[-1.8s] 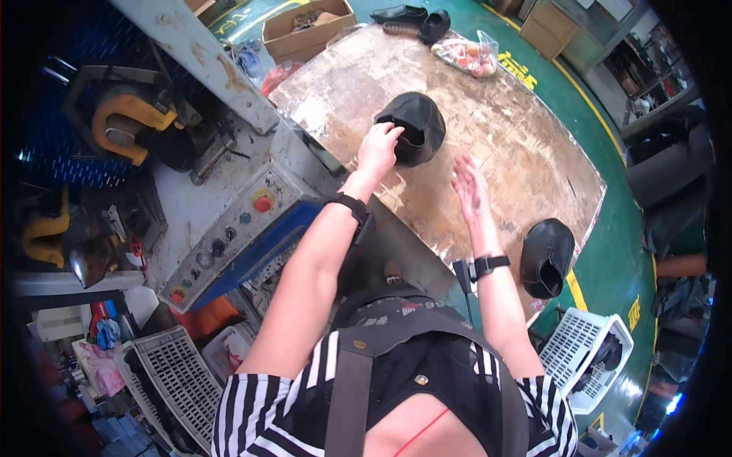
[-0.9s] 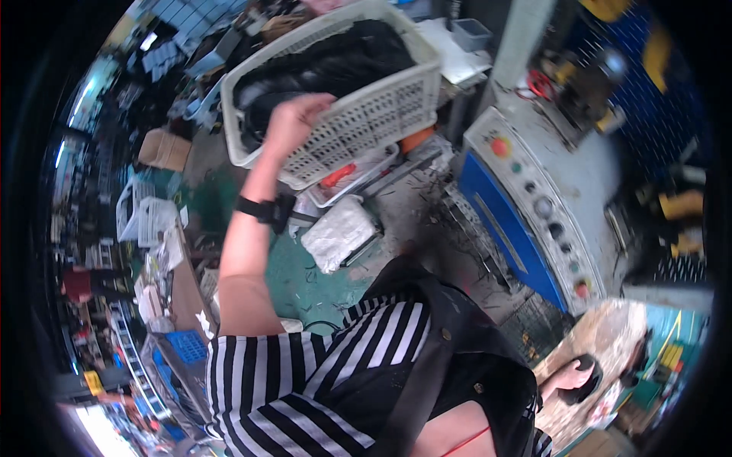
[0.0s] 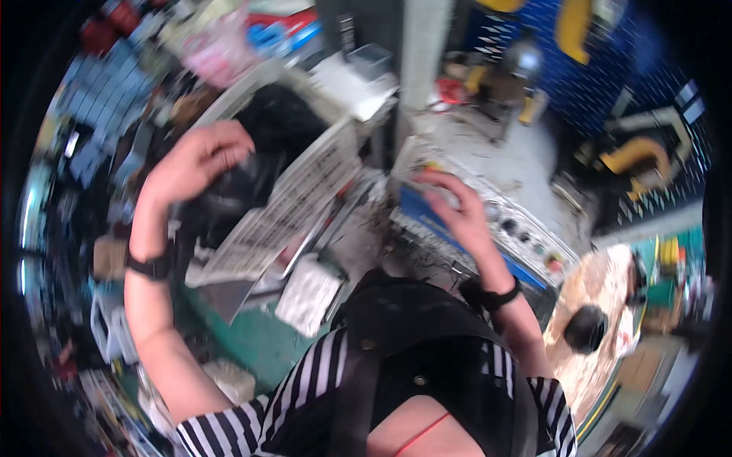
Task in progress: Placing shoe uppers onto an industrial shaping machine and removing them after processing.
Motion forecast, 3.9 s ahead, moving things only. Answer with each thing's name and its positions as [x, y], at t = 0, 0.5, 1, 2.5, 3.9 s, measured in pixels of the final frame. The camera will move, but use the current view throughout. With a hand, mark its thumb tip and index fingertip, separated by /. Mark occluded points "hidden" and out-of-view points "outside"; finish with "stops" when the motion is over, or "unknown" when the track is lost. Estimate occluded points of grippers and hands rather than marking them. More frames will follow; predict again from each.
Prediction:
black leather shoe upper: [229, 192] [530, 159] [510, 113] [537, 82] [509, 86]
black leather shoe upper: [597, 185] [597, 185] [597, 185] [597, 185] [625, 211]
left hand: [248, 158]/[249, 153] [487, 106]/[486, 113] [513, 40]/[519, 30] [445, 105]/[463, 106] [593, 237]/[597, 234]
right hand: [432, 197]/[428, 175] [538, 149]/[528, 138] [555, 65]/[542, 71] [523, 121]/[512, 126] [550, 279]/[543, 274]

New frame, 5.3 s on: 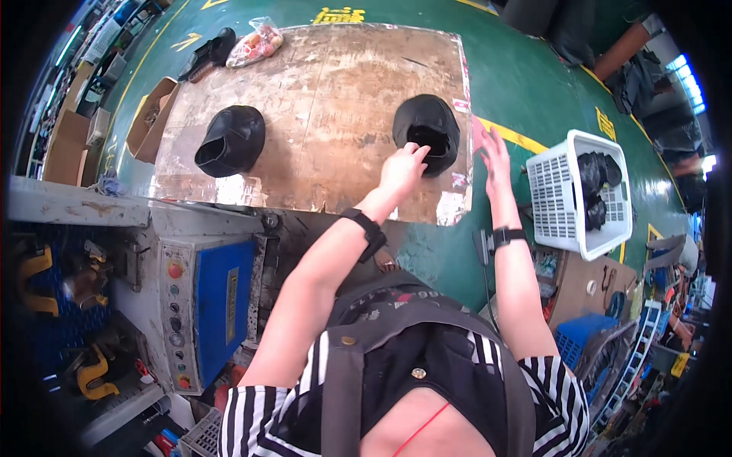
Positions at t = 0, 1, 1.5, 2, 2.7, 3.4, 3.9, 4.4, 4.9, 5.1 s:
black leather shoe upper: [114, 348] [114, 348] [114, 348] [114, 348] [114, 348] [114, 348] [114, 348] [114, 348] [113, 371] [170, 363]
black leather shoe upper: hidden outside outside [163, 425] [98, 298] [96, 298] [103, 250] [97, 227] [105, 268] [105, 268]
left hand: [426, 171]/[428, 155] outside outside [165, 413]/[166, 404] [64, 285]/[62, 277] [71, 288]/[64, 275] [121, 335]/[113, 326] [128, 373]/[120, 371] [126, 383]/[123, 385] [172, 391]/[167, 389]
right hand: [484, 139]/[490, 127] [251, 262]/[246, 257] [207, 404]/[205, 404] [163, 394]/[158, 389] [80, 250]/[84, 256] [148, 250]/[150, 257] [134, 238]/[137, 227] [137, 212]/[142, 210] [143, 239]/[148, 249] [125, 320]/[141, 349]

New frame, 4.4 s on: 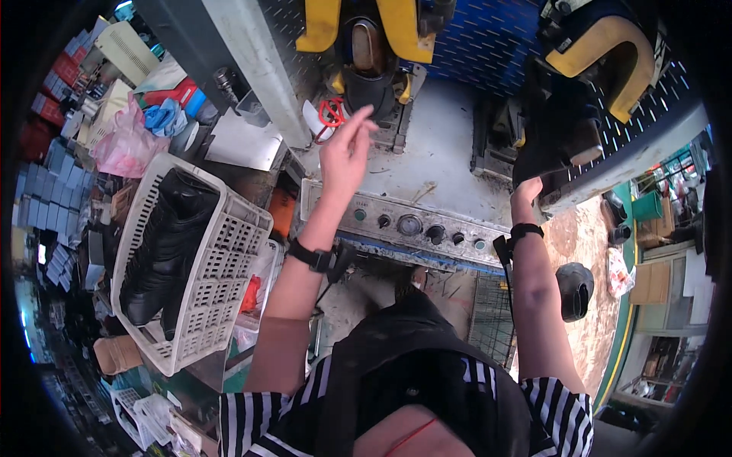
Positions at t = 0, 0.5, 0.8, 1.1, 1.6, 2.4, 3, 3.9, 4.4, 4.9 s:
black leather shoe upper: [368, 71] [360, 87] [413, 255] [463, 275] [579, 335] [549, 424] hidden hidden hidden [552, 413]
black leather shoe upper: [554, 128] [532, 147] stops
black leather shoe upper: hidden hidden hidden hidden hidden hidden [171, 234] [183, 199] [148, 199] [264, 290]
left hand: [366, 131]/[368, 111] [366, 138]/[362, 131] [390, 280]/[396, 276] [433, 321]/[456, 312] [516, 374]/[527, 372] [522, 425]/[532, 428] [261, 279]/[263, 264] [172, 195]/[176, 191] [139, 181]/[143, 174] [266, 266]/[284, 248]
right hand: [536, 166]/[529, 164] [512, 174]/[501, 178] [491, 197]/[442, 209] [488, 283]/[482, 244] [576, 365]/[586, 347] [534, 438]/[537, 440] [545, 317]/[546, 313] [374, 248]/[369, 243] [255, 240]/[246, 225] [296, 276]/[295, 264]

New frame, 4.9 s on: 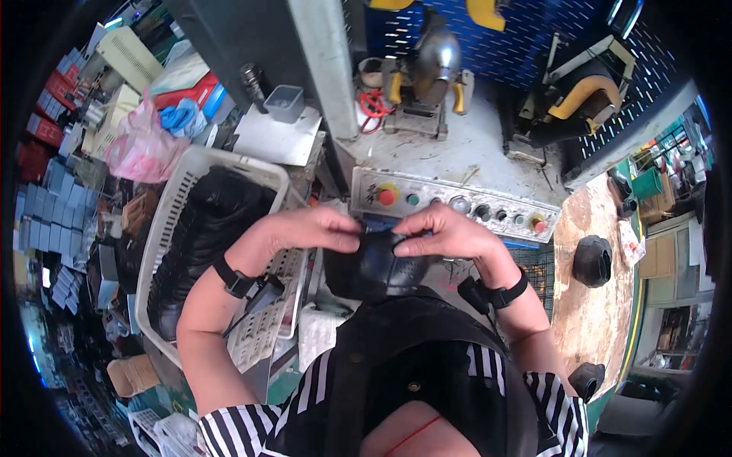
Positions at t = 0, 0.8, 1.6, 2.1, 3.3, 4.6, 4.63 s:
black leather shoe upper: [555, 128] [555, 128] [555, 128] [555, 128] [555, 128] [600, 277] [604, 275]
black leather shoe upper: [375, 265] [435, 100] [434, 93] [453, 83] [424, 88] stops
left hand: [358, 246]/[373, 227] [414, 43]/[441, 29] [415, 58]/[446, 42] [368, 89]/[381, 79] [505, 147]/[516, 137] [557, 316]/[568, 311] [564, 310]/[573, 306]
right hand: [400, 249]/[392, 240] [471, 64]/[461, 66] [459, 134]/[443, 129] [446, 112]/[450, 114] [431, 111]/[422, 119] [598, 303]/[602, 287] [602, 301]/[607, 286]

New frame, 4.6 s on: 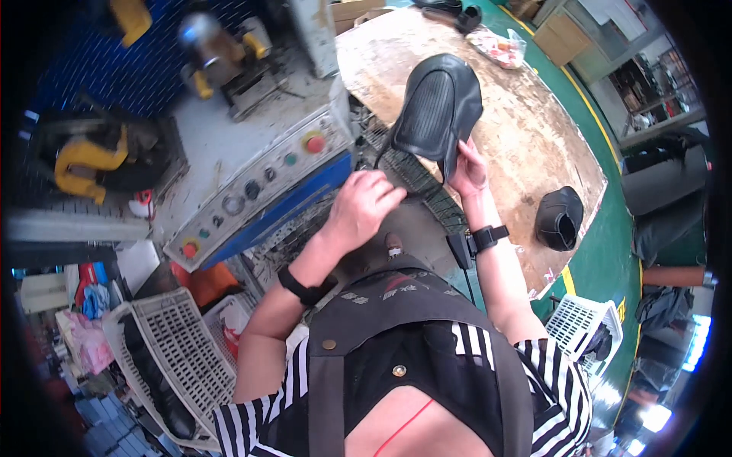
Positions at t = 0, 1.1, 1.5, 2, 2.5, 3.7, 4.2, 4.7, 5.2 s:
black leather shoe upper: [437, 114] [445, 102] [451, 100] stops
black leather shoe upper: [132, 329] [132, 329] [141, 323] [140, 328] [118, 350] [236, 79] [238, 84] [263, 46] [292, 33]
left hand: [394, 206]/[402, 193] [146, 356]/[140, 347] [133, 344]/[134, 341] [135, 345]/[135, 341] [101, 346]/[100, 343] [181, 30]/[190, 26] [190, 27]/[203, 6] [185, 68]/[193, 38] [176, 196]/[172, 181]
right hand: [464, 143]/[455, 122] [454, 106]/[462, 89] [308, 168]/[297, 151] [249, 216]/[244, 210] [148, 291]/[140, 286] [245, 24]/[240, 30] [305, 95]/[282, 101] [289, 71]/[288, 76] [295, 75]/[302, 70]

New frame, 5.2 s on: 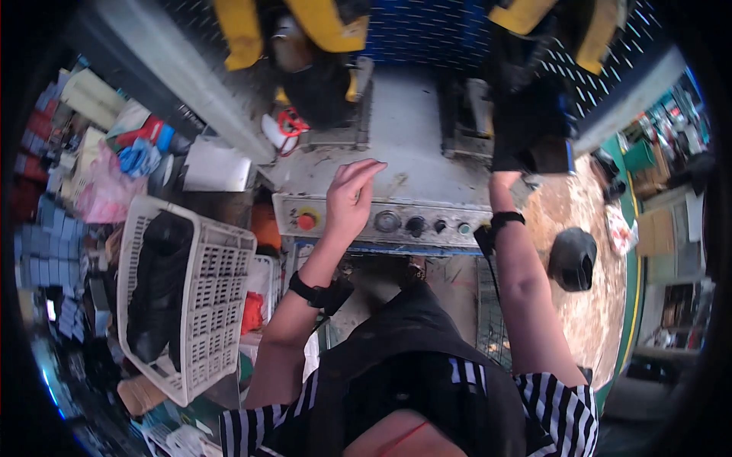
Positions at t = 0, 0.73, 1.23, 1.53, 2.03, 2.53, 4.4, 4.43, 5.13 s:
black leather shoe upper: [315, 82] [351, 174] [481, 266] [549, 341] [572, 399] [563, 389] [542, 443] stops
black leather shoe upper: [533, 123] [497, 126] stops
black leather shoe upper: [168, 232] [168, 232] [168, 232] hidden hidden hidden [301, 295] [306, 292] [313, 125]
left hand: [367, 178]/[381, 165] [297, 189]/[306, 168] [444, 346]/[460, 332] [491, 384]/[503, 379] [556, 400]/[565, 399] [493, 367]/[501, 362] [266, 287]/[279, 273] [269, 278]/[280, 267] [276, 35]/[298, 19]
right hand: [500, 150]/[506, 150] [485, 155]/[461, 161] [505, 283]/[491, 268] [552, 359]/[550, 345] [566, 422]/[570, 421] [572, 394]/[577, 392] [310, 301]/[298, 280] [315, 292]/[303, 271] [359, 62]/[349, 69]

